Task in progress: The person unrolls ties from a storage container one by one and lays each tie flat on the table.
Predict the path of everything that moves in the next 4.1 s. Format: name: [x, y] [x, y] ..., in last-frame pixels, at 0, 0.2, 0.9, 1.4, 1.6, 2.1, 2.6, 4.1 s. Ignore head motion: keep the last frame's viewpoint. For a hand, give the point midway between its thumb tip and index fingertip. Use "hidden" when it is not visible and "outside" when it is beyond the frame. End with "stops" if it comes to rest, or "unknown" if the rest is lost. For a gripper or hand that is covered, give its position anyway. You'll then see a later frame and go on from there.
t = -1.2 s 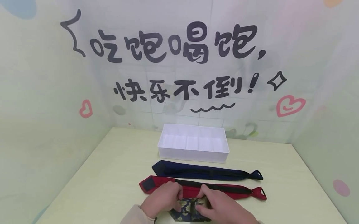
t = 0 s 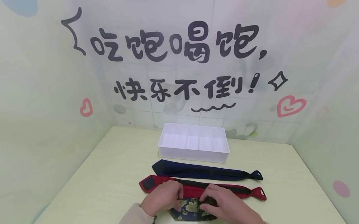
navy floral tie: [192, 210] [193, 210] [195, 210] [197, 210] [197, 210] [200, 210] [201, 210] [208, 211]
right hand: [195, 205] [196, 205] [199, 207] [202, 204] [203, 202] [207, 201] [207, 204] [227, 205]

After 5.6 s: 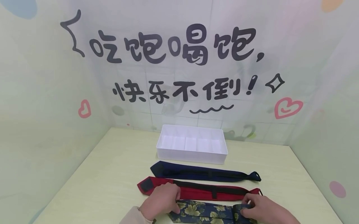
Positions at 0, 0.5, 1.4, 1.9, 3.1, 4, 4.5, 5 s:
navy floral tie: [211, 213] [208, 211] [157, 209] [152, 206] [160, 208] [160, 214] [161, 214] [163, 215]
left hand: [173, 206] [169, 203] [123, 198] [117, 197] [152, 200] [168, 210] stops
right hand: [237, 209] [235, 207] [188, 204] [179, 202] [176, 208] [181, 208] [183, 205] [187, 204]

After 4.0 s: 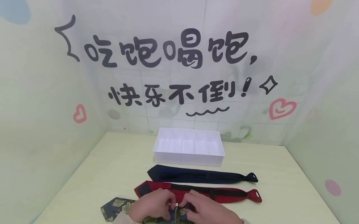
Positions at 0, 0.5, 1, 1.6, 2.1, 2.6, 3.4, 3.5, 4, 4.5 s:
navy floral tie: [157, 218] [158, 218] [161, 219] [174, 214] stops
right hand: [178, 211] [180, 208] [185, 207] [192, 212] [190, 210] [192, 210] [196, 210] [197, 210] [202, 210] [210, 211]

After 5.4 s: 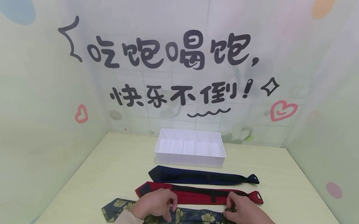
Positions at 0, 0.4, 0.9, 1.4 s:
right hand: [219, 211] [226, 212] [229, 216] [236, 218]

